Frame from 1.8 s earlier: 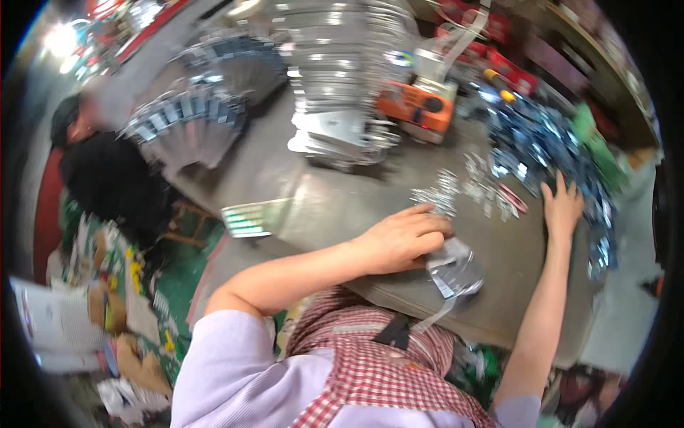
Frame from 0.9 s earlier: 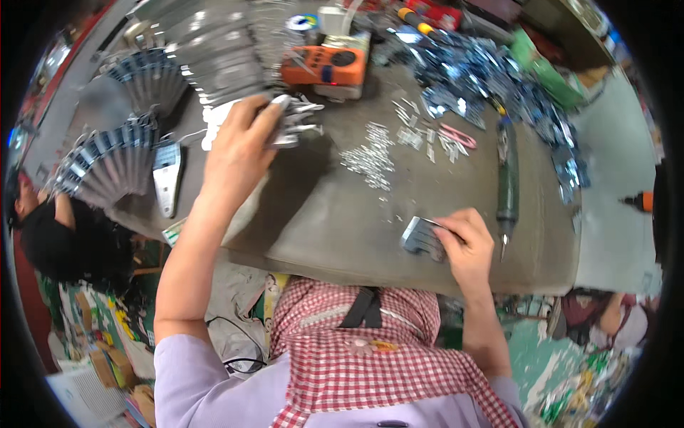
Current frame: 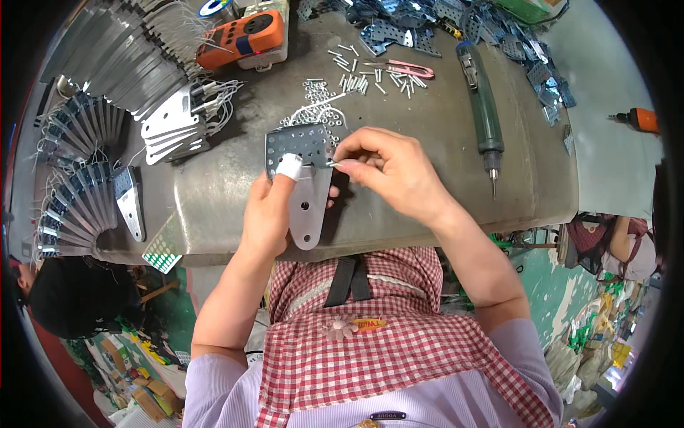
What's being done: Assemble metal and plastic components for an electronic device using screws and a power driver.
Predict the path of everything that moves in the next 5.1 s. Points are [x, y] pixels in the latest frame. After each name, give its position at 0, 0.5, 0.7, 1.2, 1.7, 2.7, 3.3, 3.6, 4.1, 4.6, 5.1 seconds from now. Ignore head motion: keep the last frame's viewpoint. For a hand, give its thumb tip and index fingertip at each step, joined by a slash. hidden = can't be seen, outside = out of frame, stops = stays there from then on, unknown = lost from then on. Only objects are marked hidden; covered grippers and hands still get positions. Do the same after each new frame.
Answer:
tapered silver plate with white wires: [308, 198] [314, 200] [323, 194] [331, 193] [337, 199] [346, 195] [367, 168] [433, 96] [433, 112] [459, 104] [444, 176]
blue perforated metal bracket: [296, 148] [311, 174] [313, 152] [313, 141] [321, 149] [339, 145] [355, 107] [437, 67] [438, 66] [472, 68] [444, 124]
blue perforated metal bracket: hidden hidden hidden hidden hidden hidden hidden hidden [363, 33] [331, 79] [327, 213]
left hand: [290, 165]/[316, 162] [311, 178]/[324, 163] [314, 165]/[332, 155] [319, 164]/[329, 151] [327, 167]/[342, 159] [340, 164]/[356, 149] [354, 157]/[364, 138] [408, 82]/[399, 69] [369, 44]/[357, 28] [326, 81]/[323, 50] [313, 194]/[315, 175]
right hand: [345, 165]/[344, 156] [342, 175]/[354, 143] [346, 154]/[347, 132] [333, 155]/[326, 145] [337, 154]/[330, 133] [359, 155]/[354, 127] [366, 160]/[356, 120] [435, 120]/[453, 74] [453, 115]/[457, 75] [479, 112]/[483, 72] [458, 192]/[471, 133]

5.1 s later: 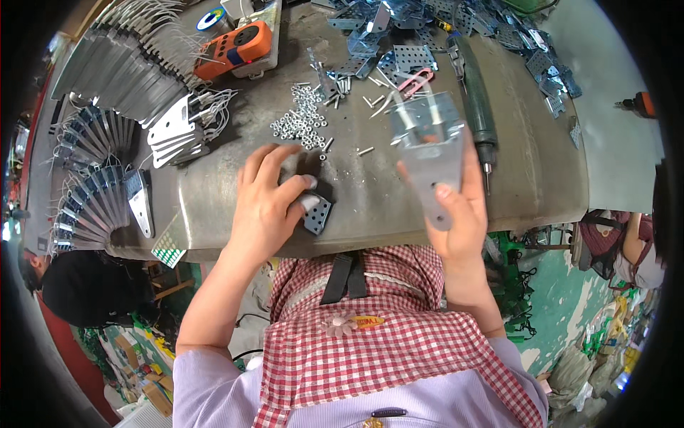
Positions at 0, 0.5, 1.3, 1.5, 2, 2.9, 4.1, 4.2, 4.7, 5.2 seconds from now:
tapered silver plate with white wires: [435, 173] [378, 219] [365, 215] [355, 222] [359, 222] [359, 221] [356, 224] [357, 222] [364, 222] [365, 218]
blue perforated metal bracket: [425, 119] [403, 142] [365, 181] [354, 185] [360, 183] [362, 183] [359, 183] [360, 182] [369, 182] [370, 181]
blue perforated metal bracket: [314, 213] [357, 183] [355, 183] [344, 185] [351, 183] [353, 183] [349, 183] [349, 182] [359, 183] [362, 181]
dark green electric screwdriver: [477, 105] [477, 105] [471, 95] [486, 105] [472, 152] [481, 193] [481, 197] [481, 198] [485, 195] [481, 191]
left hand: [302, 194]/[302, 176] [332, 180]/[331, 158] [356, 200]/[351, 207] [346, 200]/[342, 208] [352, 201]/[346, 210] [352, 205]/[347, 208] [331, 207]/[315, 194] [337, 207]/[321, 194] [352, 213]/[344, 201] [365, 218]/[349, 194]
right hand: [442, 188]/[457, 126] [392, 236]/[381, 172] [479, 112]/[488, 80] [481, 116]/[489, 85] [466, 179]/[505, 133] [532, 180]/[513, 158] [532, 186]/[514, 159] [532, 187]/[514, 163] [532, 185]/[515, 163] [525, 184]/[513, 159]

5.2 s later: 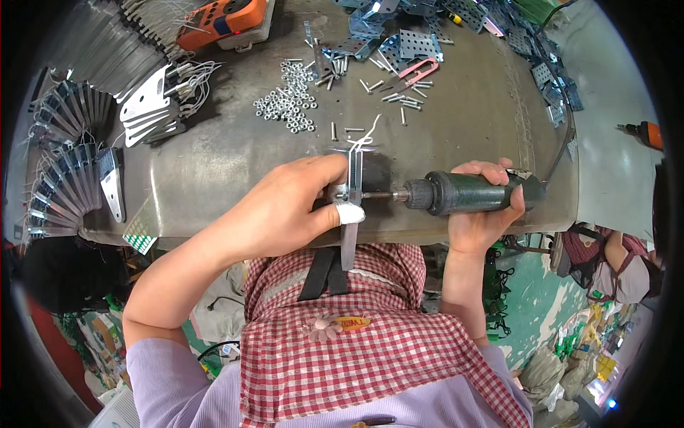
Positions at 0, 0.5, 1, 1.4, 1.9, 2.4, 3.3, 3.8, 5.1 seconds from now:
tapered silver plate with white wires: [351, 212] [339, 215] [370, 227] [350, 172] [347, 174] [342, 172] [345, 174] [349, 172] [99, 168]
tapered silver plate with white wires: [145, 96] [145, 96] [145, 96] [145, 96] [145, 96] [145, 96] [145, 96] [145, 96] [276, 238]
blue perforated metal bracket: [359, 171] [344, 171] [389, 244] [362, 212] [353, 213] [343, 210] [349, 221] hidden hidden
blue perforated metal bracket: [351, 171] [331, 170] [346, 249] [347, 213] [344, 215] [336, 211] [340, 223] hidden hidden
dark green electric screwdriver: [473, 193] [473, 186] [475, 188] [474, 195] [468, 193] [469, 190] [478, 180] hidden [520, 112]
left hand: [352, 213]/[336, 185] [336, 212]/[320, 180] [334, 228]/[355, 184] [284, 149]/[281, 127] [323, 192]/[311, 176] [324, 189]/[321, 194] [354, 215]/[341, 206] [315, 175]/[310, 157] [268, 208]/[288, 184]
right hand: [522, 193]/[512, 165] [518, 185]/[507, 155] [535, 195]/[518, 162] [524, 196]/[510, 165] [523, 191]/[507, 163] [524, 188]/[508, 161] [533, 177]/[521, 143] [439, 52]/[451, 27] [359, 198]/[366, 188]

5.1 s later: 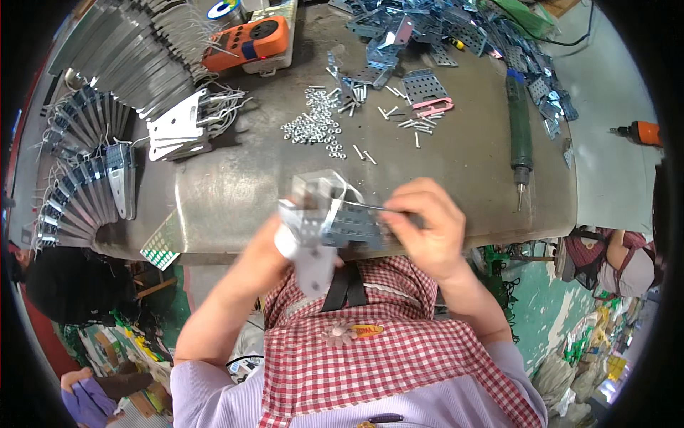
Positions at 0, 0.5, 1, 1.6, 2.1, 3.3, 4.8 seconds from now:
tapered silver plate with white wires: [312, 251] [302, 221] [316, 219] [306, 217] [342, 214] [461, 198] [400, 226]
blue perforated metal bracket: [356, 224] [300, 173] [319, 197] [304, 167] [329, 157] [455, 150] hidden
left hand: [303, 224]/[317, 202] [293, 190]/[317, 183] [315, 218]/[323, 203] [295, 195]/[306, 174] [338, 217]/[343, 173] [382, 183]/[373, 152] [354, 188]/[360, 161]
right hand: [385, 214]/[393, 205] [368, 184]/[364, 167] [348, 205]/[360, 192] [343, 183]/[345, 166] [341, 209]/[323, 173] [470, 228]/[480, 163] [417, 250]/[397, 182]

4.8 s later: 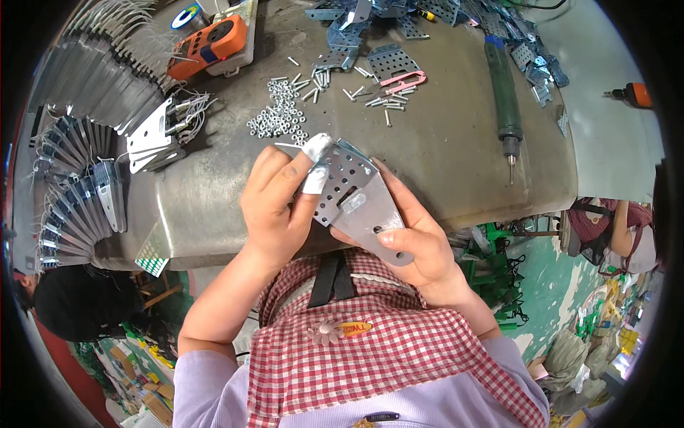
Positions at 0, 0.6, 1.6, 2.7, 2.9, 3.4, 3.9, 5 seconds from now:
tapered silver plate with white wires: [366, 212] [369, 188] [337, 216] [337, 217] [336, 216] [337, 220] [341, 218] [337, 212]
blue perforated metal bracket: hidden [359, 147] [334, 173] [335, 173] [333, 174] [334, 178] [337, 174] [331, 169]
blue perforated metal bracket: [342, 180] [350, 151] [324, 174] [326, 174] [324, 175] [326, 179] [331, 175] [319, 171]
dark green electric screwdriver: [503, 98] [503, 98] [460, 172] [456, 172] [458, 176] [462, 178] [460, 173] [456, 165]
left hand: [317, 177]/[317, 148] [356, 175]/[349, 179] [325, 199]/[321, 206] [308, 204]/[295, 191] [310, 210]/[297, 195] [328, 218]/[317, 197] [338, 218]/[331, 183] [329, 212]/[321, 185]
right hand: [389, 236]/[365, 164] [375, 208]/[375, 157] [509, 156]/[488, 138] [504, 158]/[483, 138] [504, 162]/[488, 143] [506, 162]/[489, 140] [510, 165]/[494, 136] [496, 153]/[482, 132]

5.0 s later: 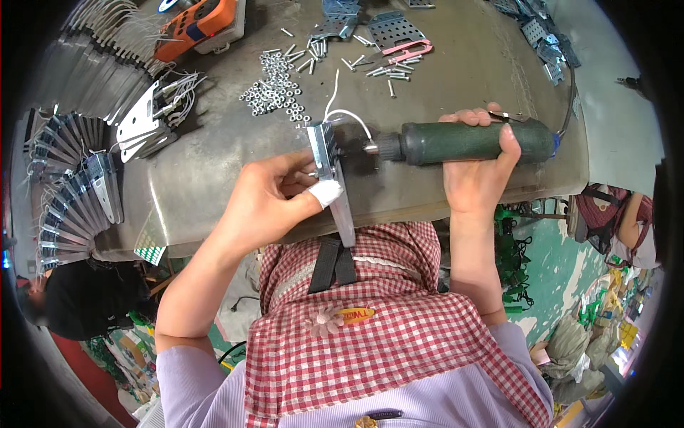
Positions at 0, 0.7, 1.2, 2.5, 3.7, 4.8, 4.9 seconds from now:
tapered silver plate with white wires: [338, 193] [348, 200] [348, 194] [351, 154] [347, 161] [103, 186] [106, 190]
blue perforated metal bracket: [330, 146] [341, 150] [343, 151] [363, 194] [360, 205] hidden hidden
blue perforated metal bracket: [317, 149] [325, 153] [328, 156] [355, 196] [350, 208] hidden hidden
blue perforated metal bracket: [395, 31] [395, 31] [395, 31] [395, 31] [395, 31] [413, 37] [412, 91]
dark green electric screwdriver: [467, 142] [479, 149] [477, 148] [481, 161] [482, 156] hidden hidden
left hand: [328, 193]/[320, 163] [339, 191]/[330, 170] [342, 204]/[329, 169] [326, 179]/[310, 163] [357, 193]/[342, 195] [118, 199]/[101, 209] [123, 206]/[108, 217]
right hand: [511, 132]/[495, 108] [520, 137]/[506, 112] [521, 139]/[507, 115] [531, 154]/[513, 128] [529, 152]/[515, 122] [446, 24]/[439, 16] [429, 72]/[419, 63]

